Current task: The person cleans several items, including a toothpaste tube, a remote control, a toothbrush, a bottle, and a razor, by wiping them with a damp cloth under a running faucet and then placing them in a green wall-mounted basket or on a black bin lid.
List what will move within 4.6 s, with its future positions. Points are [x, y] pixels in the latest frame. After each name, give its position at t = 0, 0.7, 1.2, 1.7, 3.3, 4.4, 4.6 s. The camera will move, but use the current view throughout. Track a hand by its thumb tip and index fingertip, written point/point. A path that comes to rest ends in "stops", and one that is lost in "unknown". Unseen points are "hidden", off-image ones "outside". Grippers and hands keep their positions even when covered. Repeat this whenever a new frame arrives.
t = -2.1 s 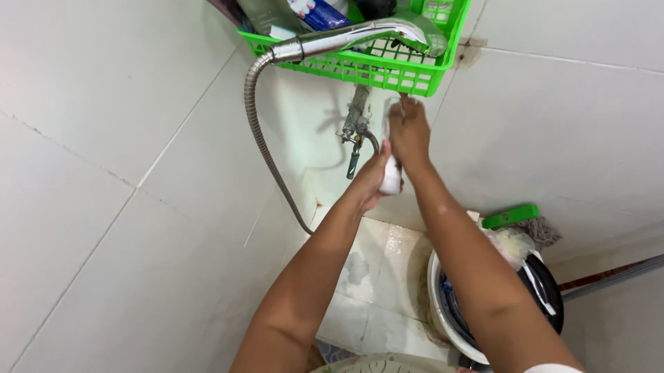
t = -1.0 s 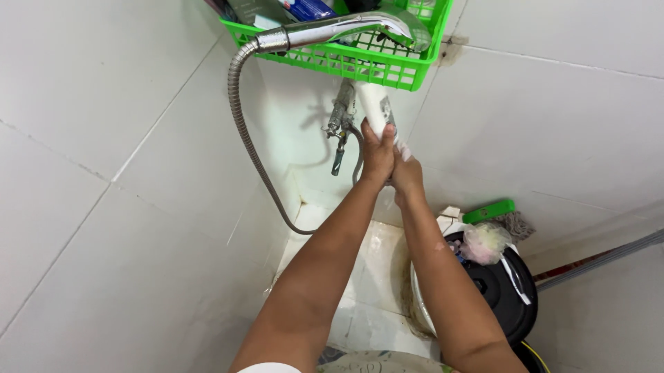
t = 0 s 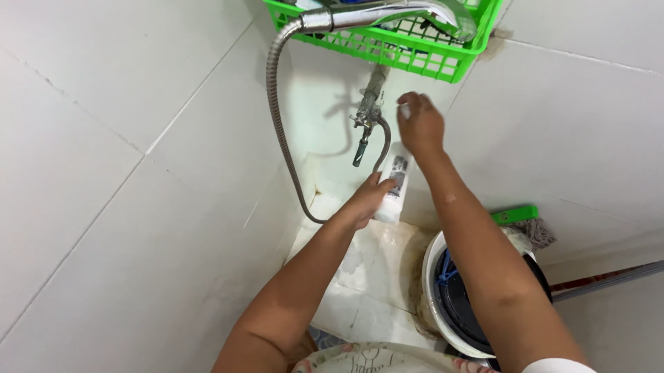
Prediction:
white plastic bottle: [393, 189] [363, 209] [375, 195] [410, 218] [439, 202] hidden hidden
small white cloth: [405, 110] [345, 142] [385, 185] [449, 228] [457, 247] [398, 265] [394, 270]
left hand: [394, 179]/[391, 174] [365, 184]/[370, 190] [378, 193]/[373, 191] [412, 217]/[416, 219] [422, 214]/[420, 189] unknown
right hand: [394, 107]/[402, 103] [360, 115]/[361, 115] [376, 182]/[381, 172] [438, 225]/[438, 221] [442, 243]/[446, 234] [387, 269]/[391, 263] [386, 273]/[390, 267]

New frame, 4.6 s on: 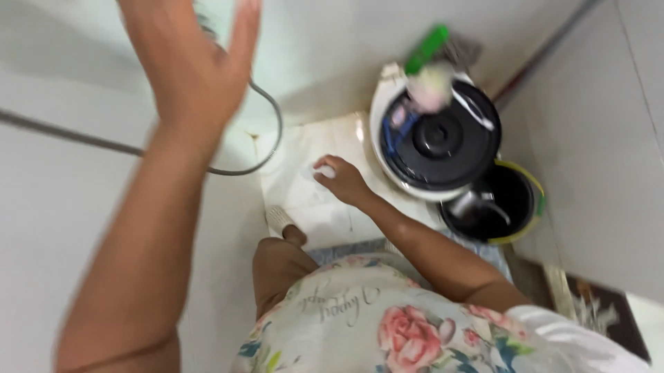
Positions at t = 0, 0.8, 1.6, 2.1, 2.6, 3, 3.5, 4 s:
small white cloth: [324, 171] [389, 175] [381, 148] [403, 189] [357, 156] [328, 144] [326, 141] [322, 172]
dark blue disposable razor: [388, 135] [388, 135] [377, 119] [378, 158] [358, 129] [318, 137] [299, 163] [268, 167]
right hand: [317, 179]/[319, 170] [385, 178]/[386, 169] [378, 152]/[383, 149] [384, 177]/[380, 180] [365, 140]/[355, 133] [320, 136]/[317, 137] [317, 151]/[320, 144] [306, 173]/[309, 173]

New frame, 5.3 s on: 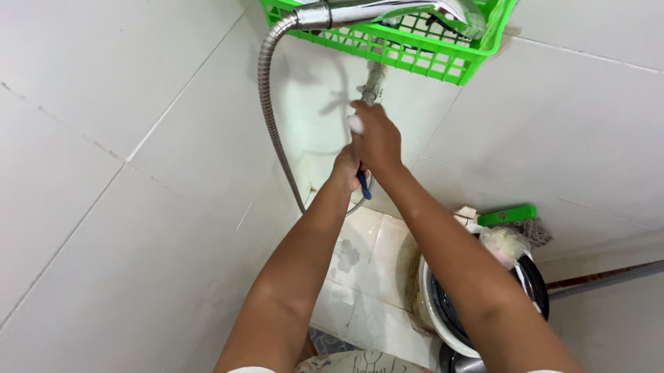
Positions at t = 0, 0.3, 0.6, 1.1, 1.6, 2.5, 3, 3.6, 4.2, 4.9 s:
small white cloth: [356, 124] [404, 172] [405, 167] [423, 143] [413, 145] [408, 153] [408, 153] [397, 164] [424, 170] [442, 241]
dark blue disposable razor: [363, 183] [371, 162] [373, 163] [396, 138] [399, 133] [403, 113] [392, 123] [383, 131] [388, 158] [386, 165]
metal cross-shaped faucet handle: [362, 110] [365, 124] [365, 124] [365, 124] [365, 124] [365, 124] [365, 124] [363, 123] [366, 128] [366, 128]
left hand: [364, 144]/[364, 152] [372, 139]/[373, 143] [376, 141]/[382, 144] [396, 143]/[402, 136] [401, 139]/[407, 130] [403, 114]/[400, 111] [374, 128]/[353, 124] [359, 127]/[352, 119] [413, 179]/[417, 163] [397, 164]/[388, 155]
right hand: [358, 131]/[360, 111] [404, 156]/[404, 156] [415, 151]/[410, 149] [430, 121]/[416, 125] [416, 123]/[405, 117] [403, 140]/[397, 129] [404, 141]/[400, 148] [393, 156]/[393, 158] [417, 176]/[424, 166] [447, 220]/[437, 223]

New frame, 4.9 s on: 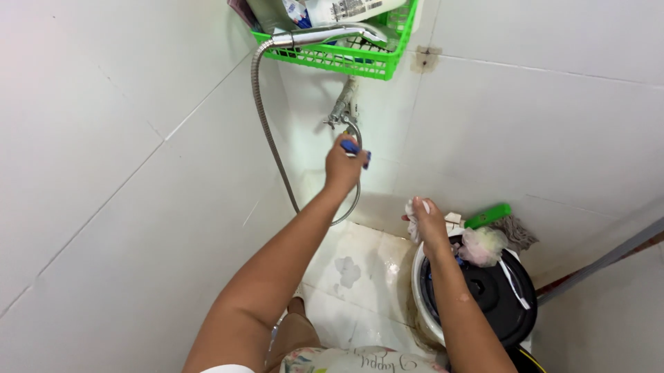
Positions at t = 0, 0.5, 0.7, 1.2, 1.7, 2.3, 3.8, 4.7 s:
small white cloth: [414, 218] [413, 252] [417, 269] [407, 277] [409, 260] [453, 328] [413, 264] [355, 226]
dark blue disposable razor: [355, 151] [354, 29] [368, 9] [404, 29] hidden hidden hidden hidden
blue disposable razor: hidden [460, 280] [460, 280] [460, 280] [460, 280] [460, 280] [375, 233] [327, 228]
left hand: [364, 150]/[355, 143] [348, 25]/[332, 18] outside [393, 16]/[385, 18] [400, 127]/[397, 121] [408, 292]/[406, 286] [380, 250]/[378, 245] [352, 251]/[350, 229]
right hand: [414, 198]/[409, 204] [404, 239]/[403, 239] [407, 253]/[406, 254] [400, 257]/[399, 262] [408, 245]/[411, 239] [456, 313]/[457, 309] [418, 246]/[410, 239] [350, 218]/[350, 222]

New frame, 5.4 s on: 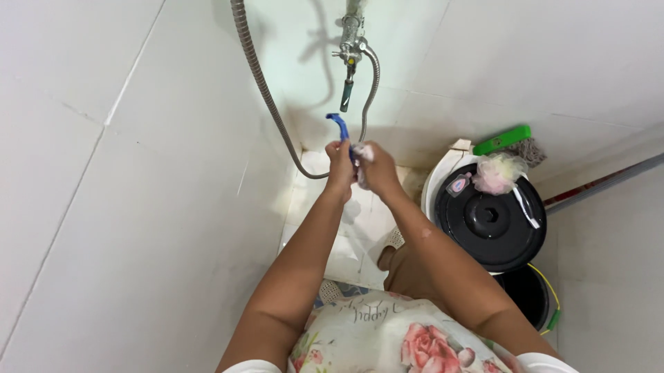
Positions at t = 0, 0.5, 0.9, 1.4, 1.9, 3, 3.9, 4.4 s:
small white cloth: [363, 162] [347, 53] [343, 56] [349, 57] [363, 59] [362, 104] [366, 114] [354, 124]
blue disposable razor: [343, 135] [341, 117] [349, 112] [351, 111] [355, 115] [349, 102] [350, 111] [350, 102]
left hand: [344, 143]/[345, 145] [339, 108]/[345, 108] [340, 104]/[348, 102] [344, 101]/[351, 101] [352, 100]/[355, 100] [346, 102]/[352, 105] [349, 113]/[348, 112] [348, 108]/[351, 102]
right hand: [362, 153]/[361, 145] [333, 38]/[349, 42] [334, 41]/[346, 46] [334, 45]/[340, 46] [351, 56]/[360, 53] [355, 100]/[357, 103] [359, 98]/[357, 104] [349, 111]/[343, 113]

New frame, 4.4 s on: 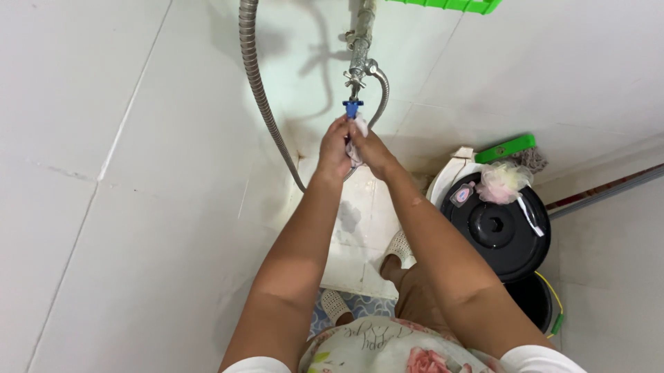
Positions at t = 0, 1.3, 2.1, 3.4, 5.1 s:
small white cloth: [357, 139] [365, 131] [351, 107] [353, 136] [409, 205]
blue disposable razor: [352, 114] [332, 121] [337, 114] [340, 131] hidden
metal cross-shaped faucet handle: [355, 79] [355, 79] [358, 77] [362, 62] [362, 62]
left hand: [351, 121]/[354, 115] [333, 111]/[337, 113] [345, 109]/[352, 106] [344, 137]/[337, 128] unknown
right hand: [353, 127]/[345, 127] [365, 95]/[361, 113] [370, 77]/[349, 100] [345, 127]/[343, 130] [398, 191]/[395, 191]

